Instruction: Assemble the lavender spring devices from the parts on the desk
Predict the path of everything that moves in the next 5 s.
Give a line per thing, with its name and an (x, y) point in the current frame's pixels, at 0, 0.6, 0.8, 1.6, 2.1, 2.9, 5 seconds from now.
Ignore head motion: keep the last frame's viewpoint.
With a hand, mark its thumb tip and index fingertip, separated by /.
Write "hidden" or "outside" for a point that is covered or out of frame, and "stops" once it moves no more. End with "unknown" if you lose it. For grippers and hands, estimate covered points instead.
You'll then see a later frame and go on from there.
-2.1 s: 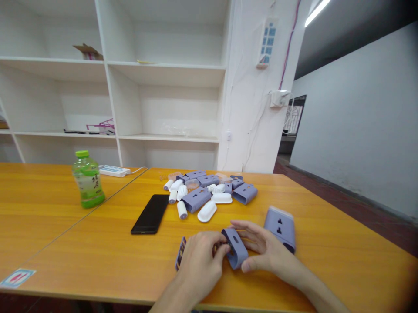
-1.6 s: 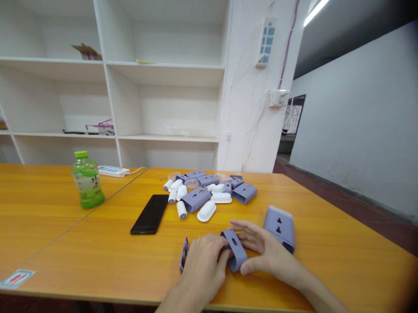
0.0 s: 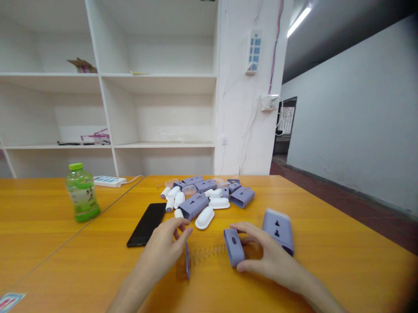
lavender end cap: (234, 247) (233, 248) (234, 248) (235, 247) (236, 247) (236, 245) (311, 219)
metal spring with lavender plate: (201, 256) (200, 255) (201, 255) (204, 254) (203, 251) (202, 250) (286, 201)
left hand: (192, 228)/(192, 225) (188, 261)/(186, 233) (190, 264)/(190, 236) (193, 261)/(192, 239) (194, 274)/(193, 228) (182, 295)/(191, 232) unknown
right hand: (240, 269)/(233, 228) (236, 275)/(227, 231) (237, 271)/(227, 231) (239, 270)/(228, 231) (237, 270)/(229, 229) (237, 262)/(234, 222) (284, 220)/(272, 212)

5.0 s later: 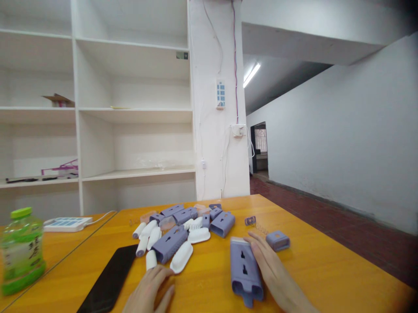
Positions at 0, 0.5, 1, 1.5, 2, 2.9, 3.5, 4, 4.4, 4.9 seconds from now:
lavender end cap: (278, 241) (278, 241) (278, 241) (278, 241) (278, 241) (278, 241) (278, 241) (277, 233) (277, 228) (292, 219)
lavender perforated body with clear tip: (246, 268) (244, 268) (246, 268) (240, 259) (244, 267) (242, 266) (239, 268) (247, 273) (224, 250) (226, 251)
white oval brush head: (182, 256) (182, 256) (182, 256) hidden hidden (197, 249) (190, 253) stops
right hand: (255, 247)/(246, 238) (238, 265)/(237, 241) (240, 262)/(238, 241) (238, 269)/(235, 244) (247, 258)/(240, 245) (256, 280)/(232, 248) (256, 288)/(244, 239) unknown

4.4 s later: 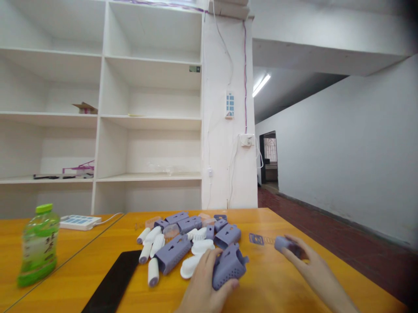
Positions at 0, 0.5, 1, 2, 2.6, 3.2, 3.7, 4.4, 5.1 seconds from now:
lavender end cap: (286, 247) (302, 239) (309, 248) (301, 268) (260, 276) (243, 272) (242, 272) (241, 272) (238, 271)
metal spring with lavender plate: (263, 240) (264, 243) (266, 257) (272, 274) hidden hidden hidden hidden hidden
lavender perforated body with clear tip: (229, 266) (231, 267) (234, 275) (239, 288) (238, 285) (227, 283) stops
left hand: (234, 286)/(228, 255) (229, 278)/(227, 256) (236, 292)/(233, 261) outside/(237, 267) (239, 307)/(240, 265) (231, 297)/(235, 265) (232, 296)/(238, 267) (233, 293)/(237, 268) (236, 293)/(236, 268)
right hand: (284, 245)/(284, 237) (309, 246)/(293, 223) (318, 259)/(299, 228) (307, 280)/(290, 247) (268, 279)/(258, 258) (248, 279)/(238, 252) (247, 275)/(240, 255) (242, 272)/(237, 257) (239, 272)/(234, 253)

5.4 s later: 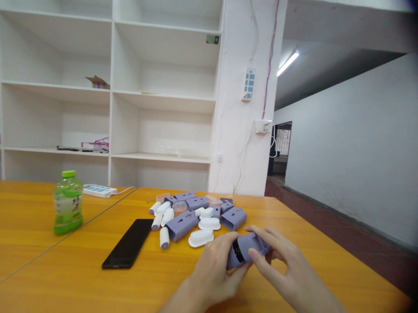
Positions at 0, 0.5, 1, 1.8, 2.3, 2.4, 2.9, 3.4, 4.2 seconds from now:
lavender end cap: (252, 248) (252, 252) (251, 255) (238, 244) (240, 243) (240, 241) (254, 231) (263, 243) (269, 265)
lavender perforated body with clear tip: (234, 256) (237, 260) (237, 263) (238, 273) (240, 274) (240, 273) (252, 260) (246, 252) (241, 259)
white oval brush head: (201, 237) (201, 237) (201, 237) (201, 237) (201, 237) (201, 237) (201, 237) (201, 237) (209, 236)
left hand: (246, 266)/(243, 240) (250, 273)/(248, 237) (245, 273)/(246, 234) (247, 263)/(236, 229) (244, 255)/(236, 231) (241, 255)/(235, 228) (252, 284)/(250, 247) (233, 273)/(238, 243) (214, 238)/(215, 234)
right hand: (251, 248)/(245, 231) (251, 256)/(245, 239) (248, 258)/(242, 243) (246, 268)/(239, 226) (250, 262)/(240, 231) (250, 262)/(240, 231) (254, 243)/(266, 234) (255, 241)/(266, 237) (270, 286)/(262, 255)

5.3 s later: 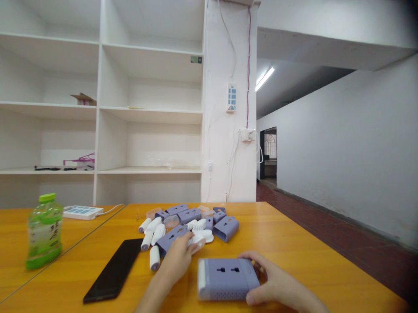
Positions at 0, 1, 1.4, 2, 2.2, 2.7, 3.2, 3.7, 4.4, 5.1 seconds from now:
lavender end cap: (252, 278) (250, 279) (251, 279) (251, 276) (254, 277) (249, 291) (251, 304) (241, 297) (240, 298) (235, 297)
lavender perforated body with clear tip: (225, 279) (231, 286) (228, 285) (229, 280) (228, 281) (227, 269) (229, 278) (223, 269) (223, 270) (218, 267)
white oval brush head: (196, 243) (226, 264) (226, 266) (228, 262) (230, 262) (231, 249) (231, 252) (233, 257) (231, 257) (226, 257)
left hand: (195, 243)/(197, 237) (233, 294)/(232, 253) outside/(218, 249) (227, 309)/(214, 248) (221, 306)/(213, 261) (217, 257)/(205, 234) (219, 255)/(217, 243) (214, 246)/(208, 226) (213, 244)/(205, 225) (209, 239)/(206, 230)
right hand: (254, 307)/(239, 261) (232, 273)/(226, 255) (233, 276)/(229, 256) (234, 275)/(232, 254) (235, 274)/(233, 254) (232, 257)/(230, 250) (231, 258)/(229, 252) (233, 259)/(228, 250) (236, 268)/(224, 248) (234, 285)/(222, 246)

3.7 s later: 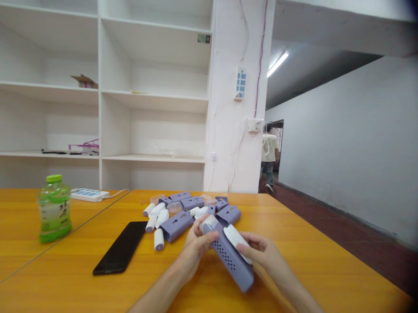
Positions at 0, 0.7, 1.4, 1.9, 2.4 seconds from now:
lavender end cap: (244, 279) (243, 280) (239, 279) (214, 298) (210, 303)
lavender perforated body with clear tip: (227, 253) (227, 254) (222, 251) (209, 263) (209, 268)
white oval brush head: (238, 243) (237, 242) (233, 243) (223, 260) (226, 267)
left hand: (218, 231)/(212, 213) (218, 230)/(208, 211) (213, 224)/(210, 216) (211, 219)/(219, 236) (213, 225)/(226, 242)
right hand: (237, 244)/(231, 236) (241, 253)/(228, 234) (239, 269)/(227, 232) (224, 288)/(221, 231) (219, 302)/(221, 228)

